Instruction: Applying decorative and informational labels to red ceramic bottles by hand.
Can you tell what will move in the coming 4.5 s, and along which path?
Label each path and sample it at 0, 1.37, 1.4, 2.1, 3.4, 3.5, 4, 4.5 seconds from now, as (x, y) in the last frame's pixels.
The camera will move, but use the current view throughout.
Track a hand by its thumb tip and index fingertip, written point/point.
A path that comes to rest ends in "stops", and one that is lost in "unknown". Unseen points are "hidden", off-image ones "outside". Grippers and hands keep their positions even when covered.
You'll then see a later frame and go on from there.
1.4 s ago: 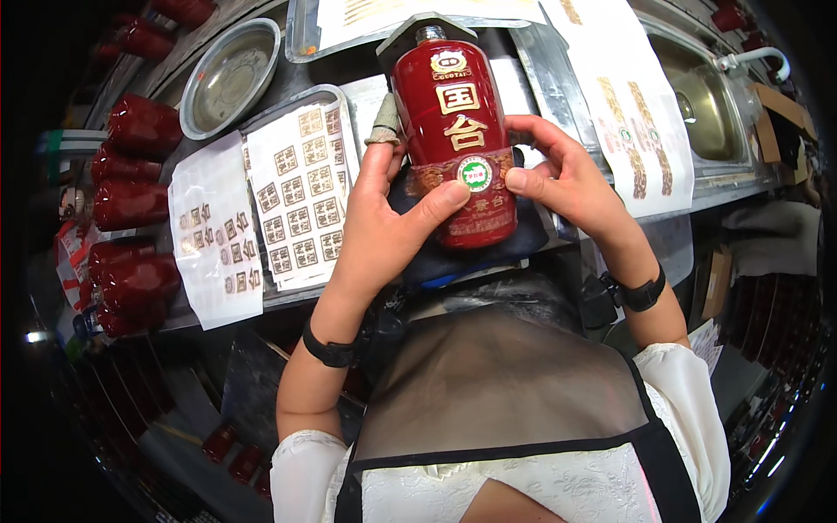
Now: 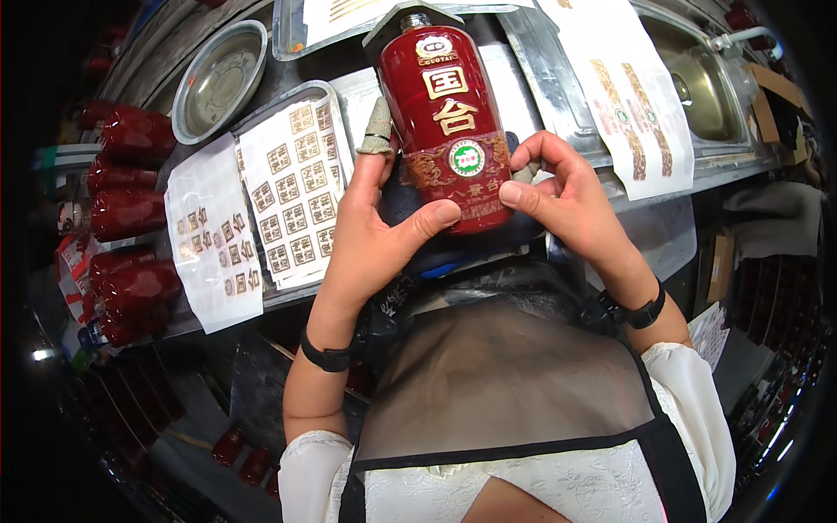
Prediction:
flat blue squeegee: hidden (587, 121) (585, 122) (505, 144) (477, 231) (482, 255) (565, 210) (511, 179)
left hand: (461, 210)/(407, 125) (465, 179)/(421, 135) (467, 179)/(423, 134) (479, 189)/(424, 143) (415, 209)/(374, 146) (425, 208)/(384, 143) (455, 203)/(405, 134) (453, 203)/(395, 128)
right hand: (503, 191)/(518, 173) (593, 94)/(583, 91) (593, 99)/(585, 92) (501, 144)/(491, 111) (494, 272)/(475, 264) (498, 272)/(484, 263) (547, 193)/(568, 183) (516, 170)/(535, 150)

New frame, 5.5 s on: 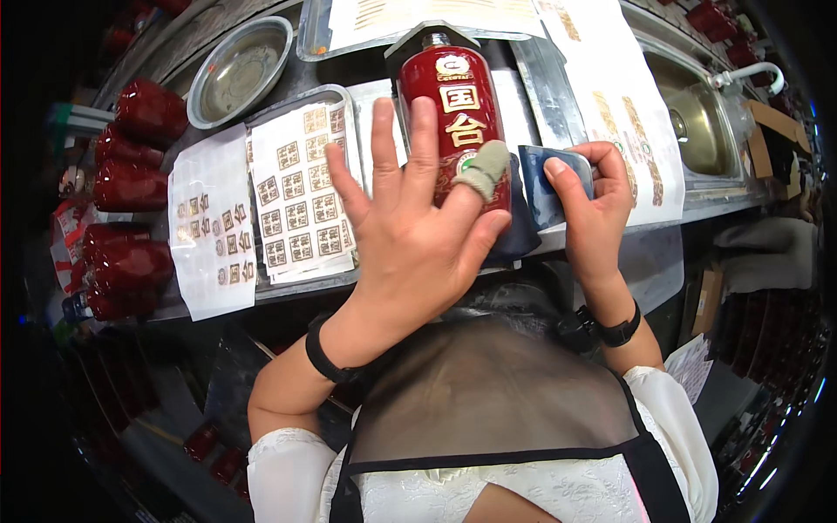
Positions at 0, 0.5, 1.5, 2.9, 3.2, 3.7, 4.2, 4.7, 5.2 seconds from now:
flat blue squeegee: (555, 183) (542, 187) (512, 255) hidden (543, 249) (536, 193) (486, 194) (519, 161) (494, 129)
left hand: (491, 214)/(484, 162) (457, 238)/(440, 176) (457, 257)/(402, 133) (474, 170)/(438, 135) (464, 170)/(430, 131) (451, 169)/(429, 124) (439, 172)/(415, 115) (461, 190)/(423, 123) (466, 192)/(426, 125)
right hand: (551, 161)/(569, 156) (540, 164)/(558, 155) (505, 253)/(511, 233) (513, 228)/(509, 170) (544, 189)/(530, 170) (519, 192)/(537, 173) (489, 228)/(479, 209) (508, 154)/(513, 125) (471, 142)/(462, 109)

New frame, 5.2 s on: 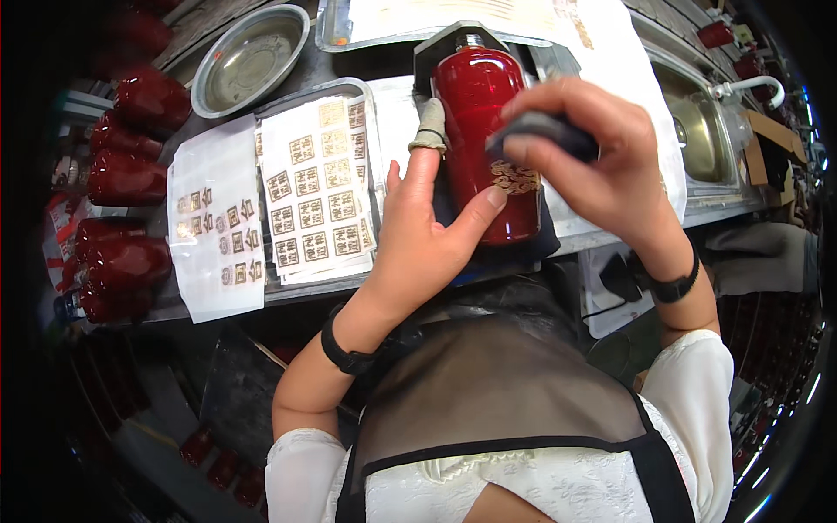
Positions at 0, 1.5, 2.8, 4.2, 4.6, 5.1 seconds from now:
flat blue squeegee: (543, 137) (560, 149) (560, 204) (536, 220) (553, 195) (574, 190)
left hand: (500, 196)/(459, 125) (479, 238)/(482, 159) (507, 238)/(492, 130) (498, 247)/(469, 137) (514, 240)/(498, 127) (504, 248)/(466, 131)
right hand: (517, 148)/(515, 115) (548, 130)/(558, 115) (543, 202)/(552, 179) (536, 225)/(544, 214) (553, 172)/(564, 163) (568, 159)/(578, 159)

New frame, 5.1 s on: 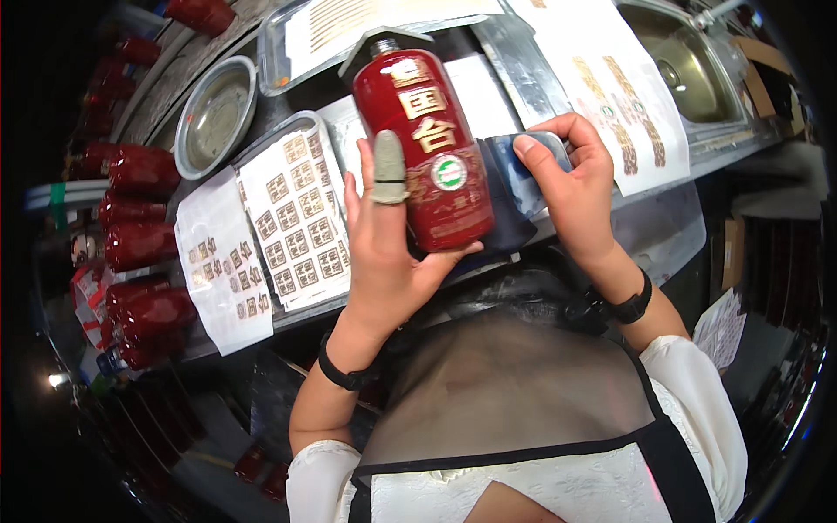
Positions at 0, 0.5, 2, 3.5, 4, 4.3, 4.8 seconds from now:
flat blue squeegee: (527, 171) (520, 172) (524, 218) (510, 220) (515, 217) (515, 218) (537, 162)
left hand: (472, 245)/(393, 142) (465, 258)/(376, 152) (442, 177)/(387, 156) (436, 180)/(381, 142) (439, 181)/(386, 141) (441, 181)/(386, 150) (463, 247)/(373, 155)
right hand: (511, 139)/(525, 136) (525, 145)/(523, 145) (482, 157)/(474, 159) (469, 157)/(476, 159) (469, 169)/(477, 162) (467, 174)/(476, 158) (533, 134)/(524, 116)

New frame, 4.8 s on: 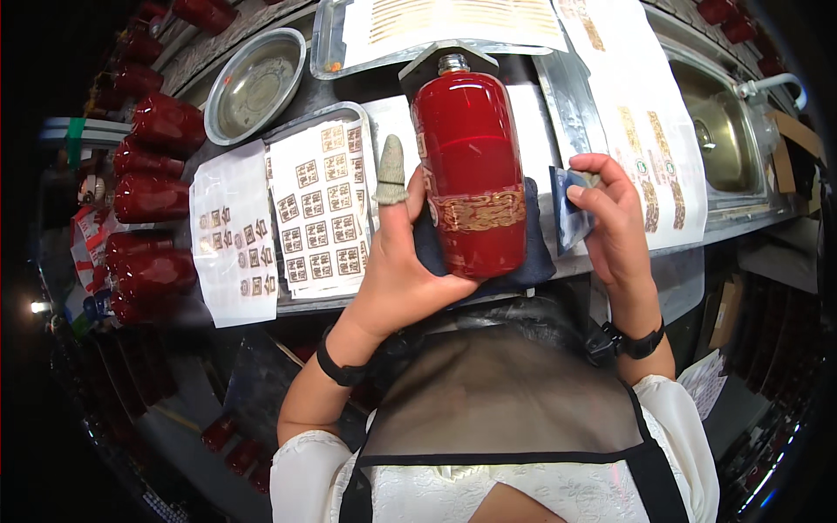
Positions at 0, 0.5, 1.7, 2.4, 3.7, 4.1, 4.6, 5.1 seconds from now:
flat blue squeegee: (572, 208) (552, 224) (552, 224) (545, 206) (564, 289) (554, 280) (560, 233) (563, 192)
left hand: (485, 273)/(419, 167) (484, 276)/(418, 170) (466, 258)/(415, 152) (473, 259)/(428, 171) (449, 256)/(510, 209) (441, 260)/(478, 194) (440, 261)/(450, 193) (448, 261)/(451, 185)
right hand: (574, 182)/(569, 161) (540, 196)/(557, 179) (544, 206)/(560, 189) (541, 219)/(558, 206) (551, 225)/(549, 221) (525, 260)/(530, 232) (495, 270)/(492, 260) (569, 175)/(569, 154)

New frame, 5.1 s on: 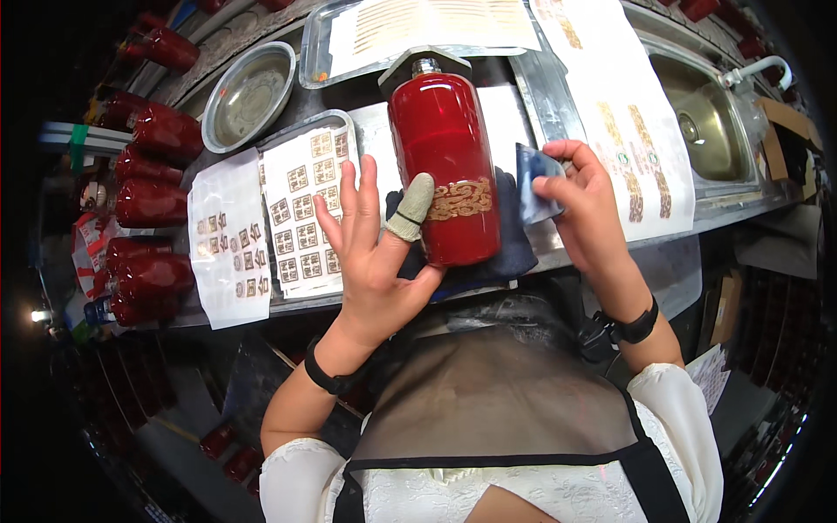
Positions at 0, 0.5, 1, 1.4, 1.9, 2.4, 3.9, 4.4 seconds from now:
flat blue squeegee: (539, 183) (494, 241) (505, 182) (542, 193) (490, 248) (523, 225) (522, 216) (485, 218)
left hand: (430, 255)/(427, 180) (432, 258)/(443, 200) (450, 259)/(440, 190) (451, 258)/(455, 186) (445, 256)/(415, 187) (461, 259)/(429, 168) (463, 249)/(448, 144) (472, 247)/(415, 138)
right hand: (543, 166)/(543, 146) (512, 242)/(503, 227) (503, 188)/(504, 161) (524, 210)/(529, 184) (503, 240)/(485, 220) (513, 237)/(520, 216) (504, 230)/(500, 205) (488, 239)/(470, 215)

